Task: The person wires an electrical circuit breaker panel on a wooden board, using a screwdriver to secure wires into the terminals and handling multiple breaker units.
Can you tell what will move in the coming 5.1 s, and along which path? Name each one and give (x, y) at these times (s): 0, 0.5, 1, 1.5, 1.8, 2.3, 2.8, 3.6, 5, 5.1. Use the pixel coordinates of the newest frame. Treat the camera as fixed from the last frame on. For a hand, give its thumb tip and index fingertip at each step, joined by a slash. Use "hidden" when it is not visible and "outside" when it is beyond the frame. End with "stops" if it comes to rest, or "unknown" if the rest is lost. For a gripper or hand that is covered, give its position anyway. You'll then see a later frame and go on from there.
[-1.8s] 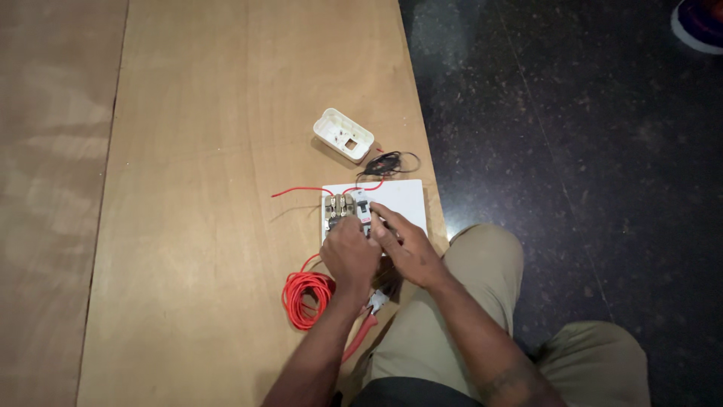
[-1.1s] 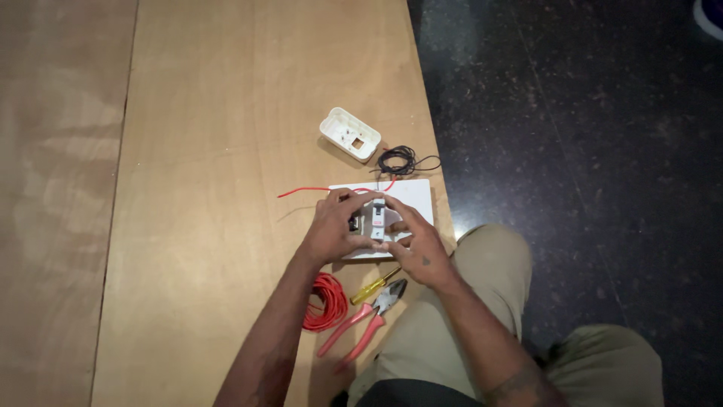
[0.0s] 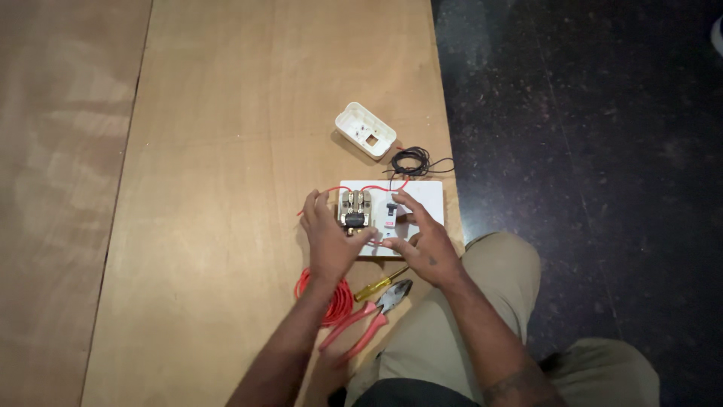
open ceramic switch with red wires: (355, 214) (356, 212) (357, 212) (357, 214) (357, 214) (358, 216) (364, 213) (373, 217) stops
yellow-handled screwdriver: (377, 286) (377, 286) (377, 286) (377, 286) (377, 286) (377, 286) (378, 265) (378, 225) (364, 222) (367, 220)
left hand: (372, 231)/(324, 192) (374, 230)/(351, 208) (372, 232)/(353, 216) (372, 240)/(351, 202) (373, 242)/(356, 201) (373, 246)/(363, 206) (376, 240)/(359, 204) (388, 245)/(361, 205) (388, 246)/(360, 205) (382, 246)/(355, 206)
right hand: (383, 245)/(397, 193) (384, 243)/(396, 193) (378, 249)/(394, 197) (383, 252)/(397, 197) (384, 250)/(394, 195) (385, 256)/(395, 199) (375, 294)/(368, 289) (381, 230)/(385, 210) (376, 230)/(370, 218) (374, 226)/(373, 215)

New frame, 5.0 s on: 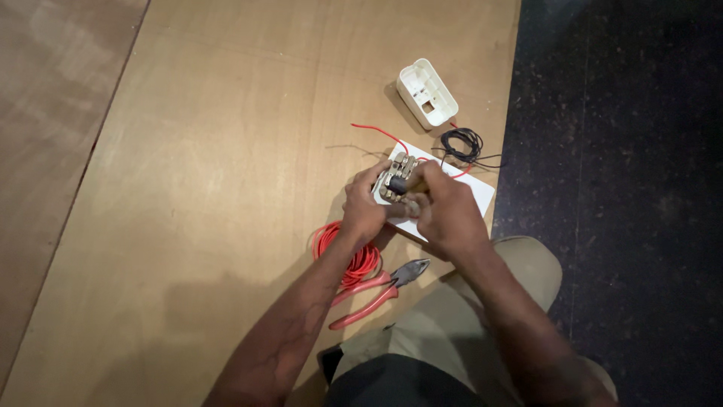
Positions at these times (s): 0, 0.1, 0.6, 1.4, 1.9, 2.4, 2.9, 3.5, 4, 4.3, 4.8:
yellow-handled screwdriver: (417, 184) (421, 184) hidden hidden hidden hidden hidden (413, 208) (392, 218) stops
left hand: (409, 213)/(389, 162) (404, 212)/(386, 162) (398, 204)/(396, 191) stops
right hand: (417, 196)/(415, 181) (416, 191)/(419, 179) (404, 193)/(413, 184) (409, 202)/(403, 185) (400, 203)/(402, 184) (409, 202)/(411, 190) (409, 205)/(414, 191) (407, 216)/(418, 205) (407, 230)/(406, 209) stops

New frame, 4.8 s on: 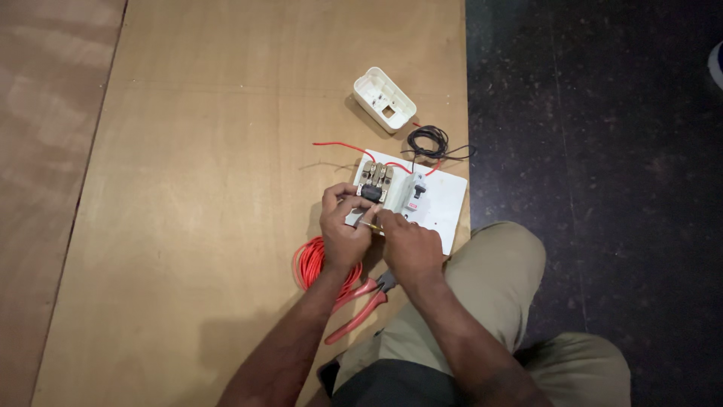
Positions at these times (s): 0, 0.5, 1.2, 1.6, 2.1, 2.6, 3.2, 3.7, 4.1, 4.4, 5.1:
white miniature circuit breaker: (415, 196) (407, 198) (409, 220) (407, 220) (404, 224) (403, 246) (476, 188) (611, 174) (520, 197) (427, 191) (379, 172)
open ceramic switch with red wires: (373, 188) (372, 187) (376, 187) (374, 189) (377, 188) (384, 188) (383, 188) (397, 189) (390, 178) (375, 200) (352, 189)
yellow-handled screwdriver: (374, 227) (388, 226) (412, 223) (411, 220) (415, 220) (416, 234) (515, 204) (619, 231) (567, 206) (449, 209) (386, 194)
black wire coil: (428, 141) (428, 141) (444, 163) (445, 162) (444, 166) (450, 179) (477, 201) (503, 222) (479, 314) (425, 253) (399, 264)
left hand: (375, 209)/(370, 204) (377, 208)/(369, 204) (368, 221)/(371, 202) (377, 208)/(368, 205) (362, 222)/(360, 202) (368, 214)/(367, 196) (390, 214)/(370, 181) (405, 196)/(411, 171) (393, 176)/(390, 170) (384, 160)/(381, 164) (341, 149)/(337, 151)
right hand: (393, 230)/(384, 216) (427, 208)/(410, 178) (426, 222)/(409, 213) (421, 224)/(410, 209) (416, 228)/(407, 210) (417, 241)/(400, 229) (484, 194)/(494, 176) (657, 194)/(605, 197) (557, 193)/(518, 194) (425, 199)/(452, 168) (377, 196)/(396, 171)

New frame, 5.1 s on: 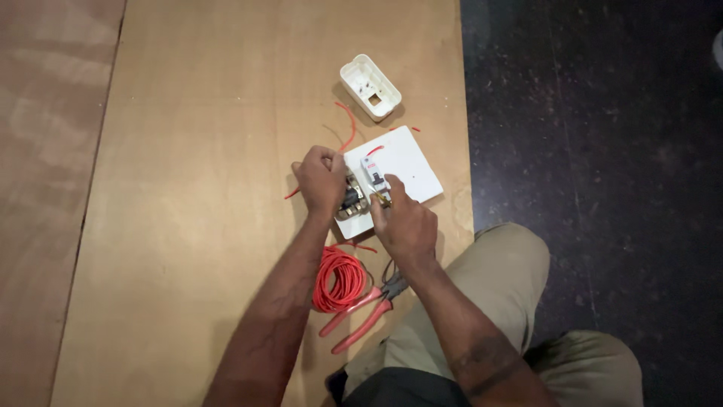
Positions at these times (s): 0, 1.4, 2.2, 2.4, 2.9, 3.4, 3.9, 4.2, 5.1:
open ceramic switch with red wires: (350, 197) (367, 190) (363, 186) (364, 184) stops
yellow-handled screwdriver: (382, 199) (392, 210) (391, 210) (389, 210) (390, 211) (390, 210) (391, 209) (395, 211) (409, 192)
left hand: (338, 158)/(335, 160) (387, 228)/(384, 149) (387, 216)/(383, 158) (386, 217)/(381, 159) stops
right hand: (373, 201)/(390, 175) (383, 221)/(395, 197) (384, 220)/(393, 193) (381, 221)/(392, 193) (383, 220)/(393, 193) (383, 222)/(392, 193) (382, 220)/(394, 192) (382, 221)/(393, 195) (379, 198)/(383, 166)

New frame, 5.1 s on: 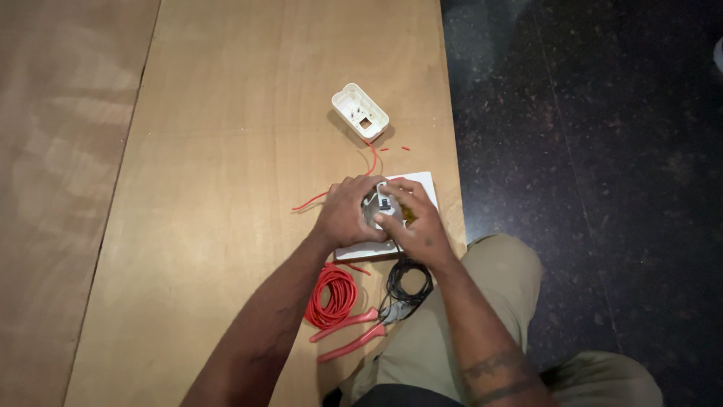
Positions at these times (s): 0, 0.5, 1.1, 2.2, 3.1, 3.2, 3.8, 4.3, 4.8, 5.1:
open ceramic switch with red wires: (367, 203) (368, 204) (367, 206) (367, 210) (356, 220) stops
left hand: (384, 236)/(384, 181) (386, 237)/(384, 183) (386, 242)/(385, 183) (388, 242)/(386, 184) (374, 244)/(368, 203) (368, 237)/(366, 211) (361, 220)/(363, 202) (372, 244)/(367, 211) (371, 243)/(370, 211) (361, 223)/(363, 198)
right hand: (378, 219)/(382, 189) (379, 207)/(384, 189) (381, 222)/(383, 197) (383, 202)/(384, 195) (379, 225)/(385, 195) stops

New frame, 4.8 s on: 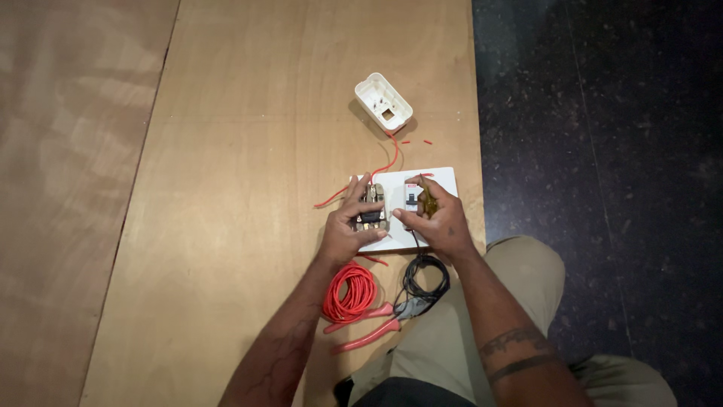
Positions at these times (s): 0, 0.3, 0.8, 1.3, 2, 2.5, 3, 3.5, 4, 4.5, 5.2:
left hand: (384, 235)/(384, 204) (376, 215)/(378, 189) (370, 205)/(378, 199) (378, 237)/(381, 202) (368, 240)/(383, 213) (375, 215)/(382, 209) (376, 218)/(380, 209) (378, 215)/(366, 178) (377, 208)/(366, 181) (380, 208)/(381, 190) (388, 215)/(373, 209)
right hand: (396, 214)/(404, 186) (395, 214)/(404, 186) (395, 215)/(403, 187) (398, 215)/(405, 187) (399, 216)/(407, 186) (408, 202)/(406, 188) (398, 217)/(404, 191) stops

